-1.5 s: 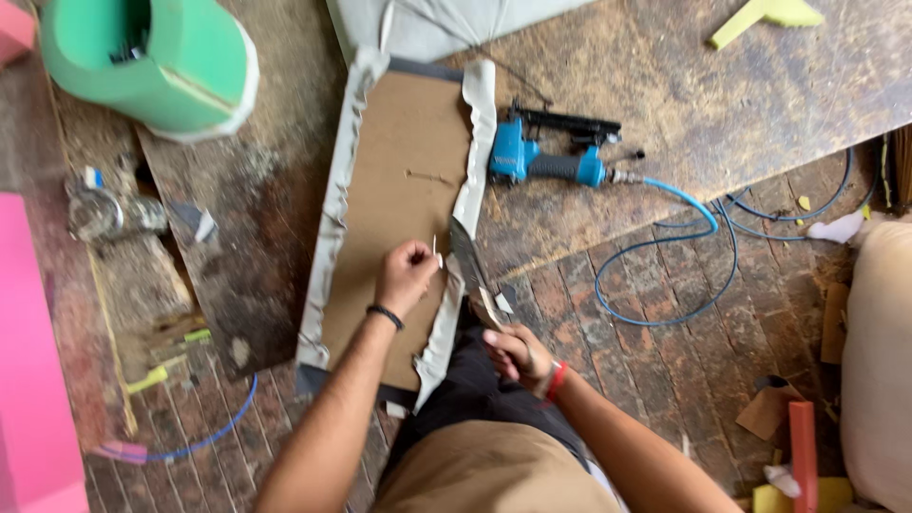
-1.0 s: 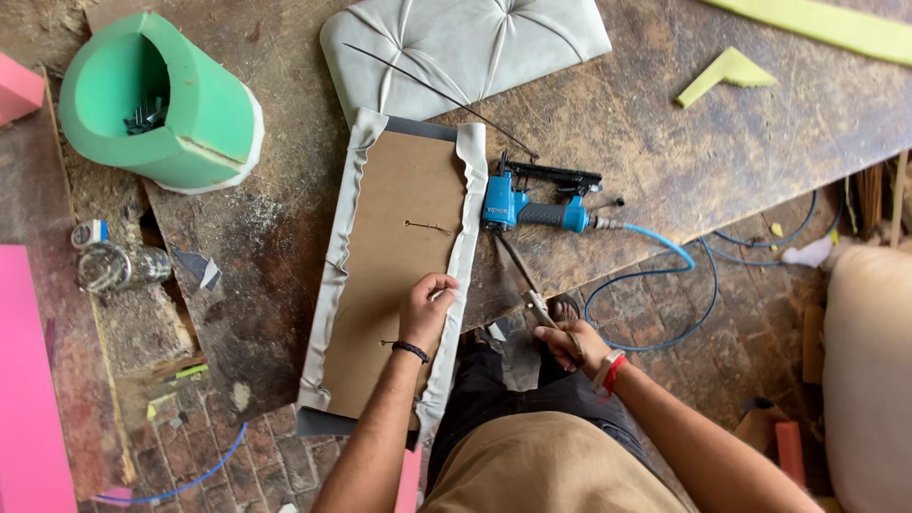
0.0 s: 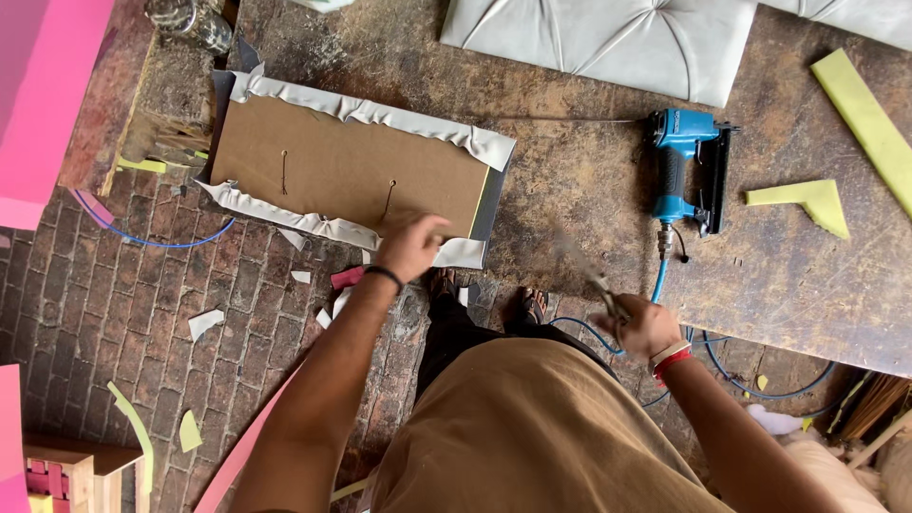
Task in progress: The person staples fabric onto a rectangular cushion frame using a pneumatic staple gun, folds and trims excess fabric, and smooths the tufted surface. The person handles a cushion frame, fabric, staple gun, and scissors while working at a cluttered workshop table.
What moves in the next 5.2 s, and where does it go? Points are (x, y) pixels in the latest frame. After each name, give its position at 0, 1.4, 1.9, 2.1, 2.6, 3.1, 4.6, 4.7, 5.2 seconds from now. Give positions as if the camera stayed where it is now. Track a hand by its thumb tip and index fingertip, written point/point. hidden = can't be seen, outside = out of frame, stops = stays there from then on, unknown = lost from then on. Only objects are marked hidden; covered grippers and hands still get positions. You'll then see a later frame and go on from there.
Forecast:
white upholstered cushion panel with brown backing: (356, 168) (332, 190) (342, 187) (342, 187) (344, 174) (339, 185) (346, 201) stops
large metal scissors: (601, 292) (458, 297) (503, 304) (551, 326) (563, 309) (534, 308) (504, 336) (502, 333) (496, 319)
small white fabric scrap: hidden (459, 274) (468, 217) (490, 252) hidden hidden hidden hidden hidden
left hand: (435, 236)/(445, 219) (481, 261)/(483, 258) (473, 193)/(476, 189) (496, 241)/(504, 239) (459, 251)/(467, 207) (459, 272)/(456, 285) (458, 277)/(462, 282) (457, 277)/(461, 283) (453, 280)/(455, 288)
right hand: (592, 316)/(611, 316) (482, 328)/(508, 314) (504, 344)/(523, 354) (533, 355)/(543, 373) (561, 350)/(579, 363) (560, 353)/(569, 362) (524, 372)/(538, 390) (522, 367)/(542, 386) (523, 338)/(541, 355)

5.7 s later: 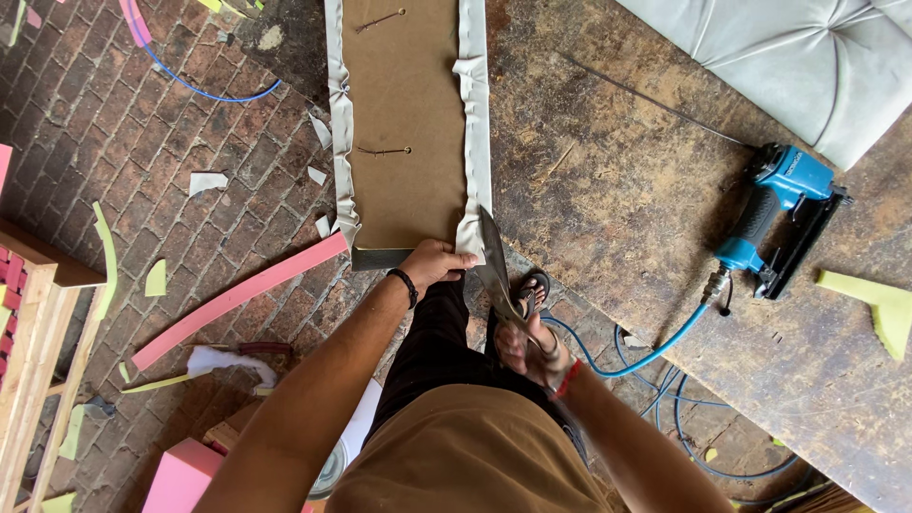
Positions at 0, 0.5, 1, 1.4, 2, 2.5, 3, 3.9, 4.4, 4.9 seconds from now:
white upholstered cushion panel with brown backing: (408, 107) (409, 108) (407, 96) (401, 92) (401, 92) (401, 96) outside outside outside hidden
large metal scissors: (502, 292) (494, 271) (481, 255) (510, 228) (570, 125) (549, 144) stops
left hand: (477, 257)/(475, 261) (476, 264)/(470, 269) (476, 274)/(469, 278) (373, 225)/(385, 222) (328, 124)/(323, 112) (374, 48)/(378, 58) outside outside outside outside
right hand: (537, 312)/(517, 341) (520, 289)/(501, 318) (489, 281)/(494, 307) (513, 260)/(530, 283) (560, 176)/(577, 183) (461, 177)/(520, 152) outside outside outside unknown

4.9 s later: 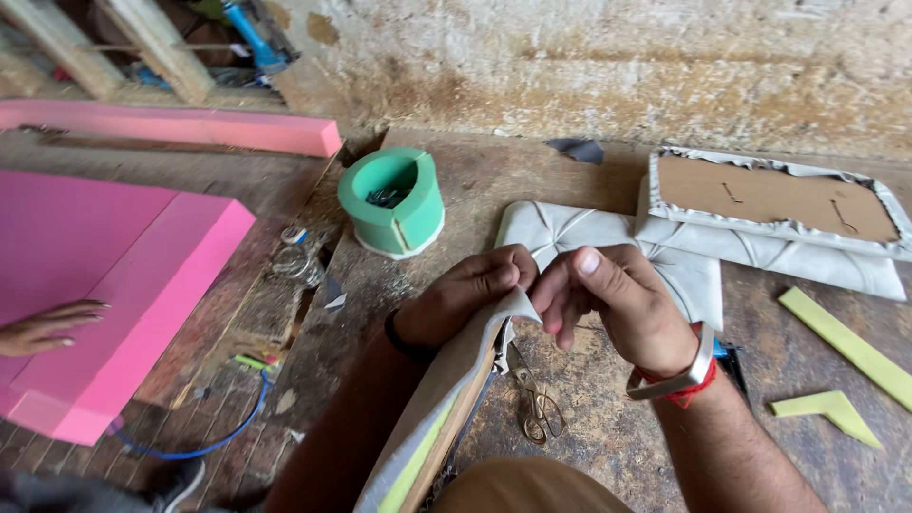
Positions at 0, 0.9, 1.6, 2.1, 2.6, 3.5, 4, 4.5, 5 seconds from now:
white upholstered cushion panel with brown backing: (445, 406) (421, 334) (422, 344) (439, 371) (451, 396) (423, 320) (374, 344) (375, 337) (386, 341)
blue pneumatic staple gun: (728, 368) (728, 368) (728, 368) (693, 356) (575, 309) (531, 382) (432, 392) (439, 408) (436, 398)
left hand: (517, 266)/(524, 290) (498, 247)/(498, 247) (447, 240)/(417, 225) (483, 262)/(447, 234) (462, 242)/(455, 233) (338, 230)/(376, 214) (319, 328)/(335, 267) (369, 330)/(328, 271) (383, 342)/(334, 280)
right hand: (581, 250)/(538, 300) (497, 270)/(490, 309) (634, 350)/(665, 328) (673, 361)/(696, 345) (553, 348)/(553, 298) (535, 429)/(549, 412) (443, 432)/(453, 419) (449, 452)/(459, 436) (454, 437)/(461, 406)

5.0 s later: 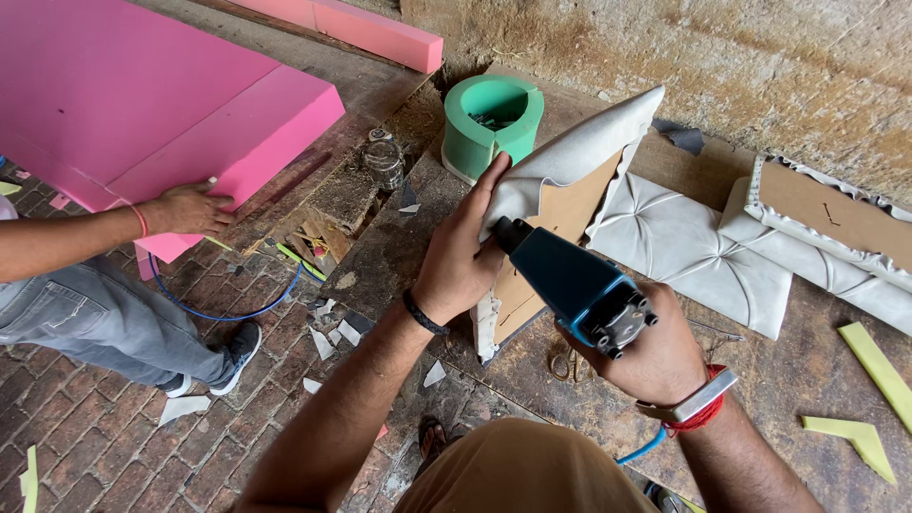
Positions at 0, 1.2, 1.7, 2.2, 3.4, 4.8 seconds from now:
white upholstered cushion panel with brown backing: (563, 214) (559, 204) (565, 208) (561, 206) (551, 204) (536, 231)
blue pneumatic staple gun: (573, 288) (571, 282) (582, 282) (594, 266) (610, 278) (624, 244)
left hand: (512, 235)/(496, 157) (503, 228)/(504, 150) (511, 243)/(505, 150) (536, 197)/(563, 143) (502, 224)/(507, 146) (564, 180)/(573, 119)
right hand: (565, 333)/(577, 310) (557, 330)/(567, 314) (562, 330)/(568, 300) (573, 306)/(579, 280) (573, 323)/(580, 276) (598, 289)/(607, 245)

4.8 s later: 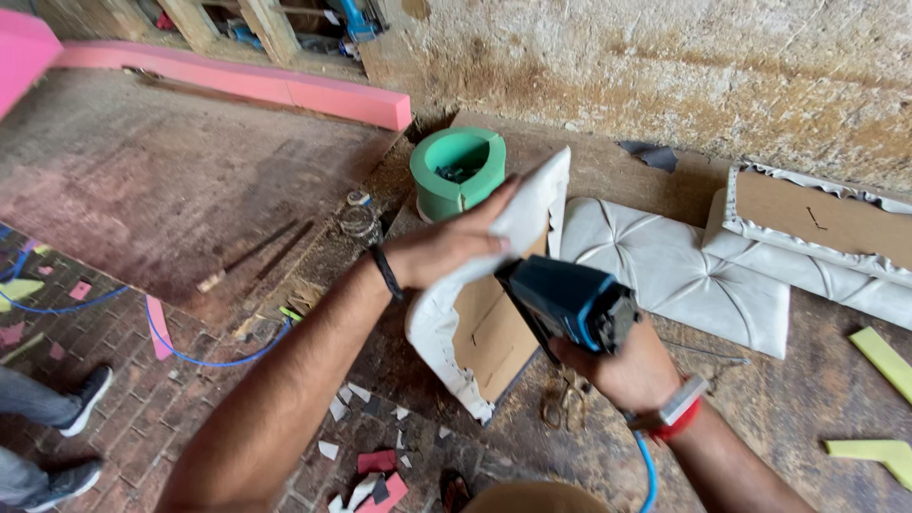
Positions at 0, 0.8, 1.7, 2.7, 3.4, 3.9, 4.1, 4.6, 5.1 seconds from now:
white upholstered cushion panel with brown backing: (487, 292) (506, 291) (507, 299) (509, 299) (471, 303) (460, 293) (455, 293) (419, 338) (446, 437)
blue pneumatic staple gun: (567, 302) (664, 255) (595, 356) (576, 377) (614, 344) (657, 404) stops
left hand: (503, 241)/(508, 176) (498, 266)/(540, 170) (530, 223)/(548, 180) (529, 229)/(551, 184) (452, 255)/(479, 176) (427, 275)/(431, 193) (415, 274)/(417, 195) (316, 335)/(315, 276) (326, 482)/(333, 485)
right hand: (554, 347)/(560, 298) (618, 300)/(608, 265) (568, 382)/(571, 317) (555, 393)/(561, 331) (609, 365)/(626, 336) (632, 418)/(638, 381) (568, 431)/(573, 403) (559, 368)/(580, 346) (551, 426)/(562, 421)

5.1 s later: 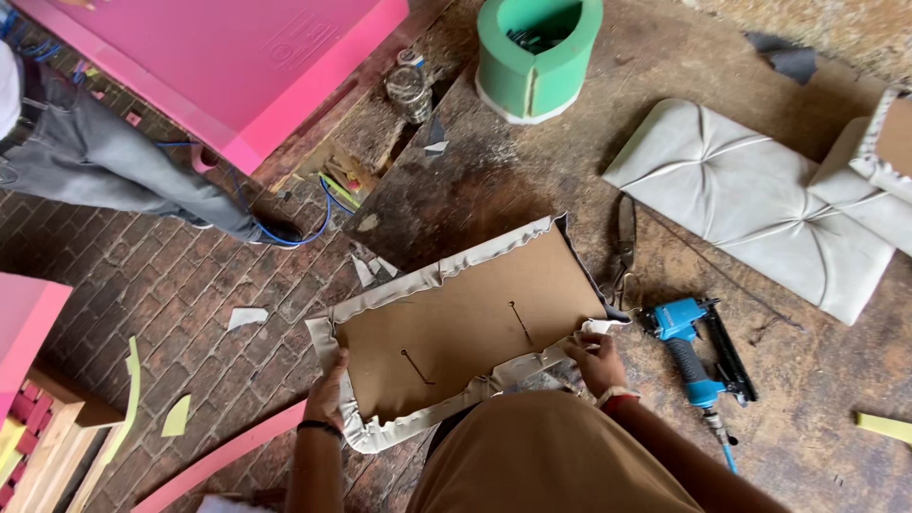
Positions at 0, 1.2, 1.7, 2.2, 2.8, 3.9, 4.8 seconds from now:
white upholstered cushion panel with brown backing: (463, 331) (501, 223) (507, 317) (490, 329) (462, 317) (505, 252) (512, 260)
blue pneumatic staple gun: (695, 349) (695, 349) (695, 349) (695, 349) (695, 349) (703, 305) (790, 264)
left hand: (345, 347)/(351, 349) (381, 195)/(452, 194) (493, 163)/(559, 131) (507, 215)/(543, 177) (487, 217)/(487, 160) (575, 146)/(593, 96) (640, 172)/(666, 79)
right hand: (571, 342)/(583, 339) (571, 170)/(588, 124) (539, 254)/(547, 153) (506, 309)/(513, 211) (460, 250)/(489, 173) (671, 321)/(682, 320) (693, 313)/(717, 237)

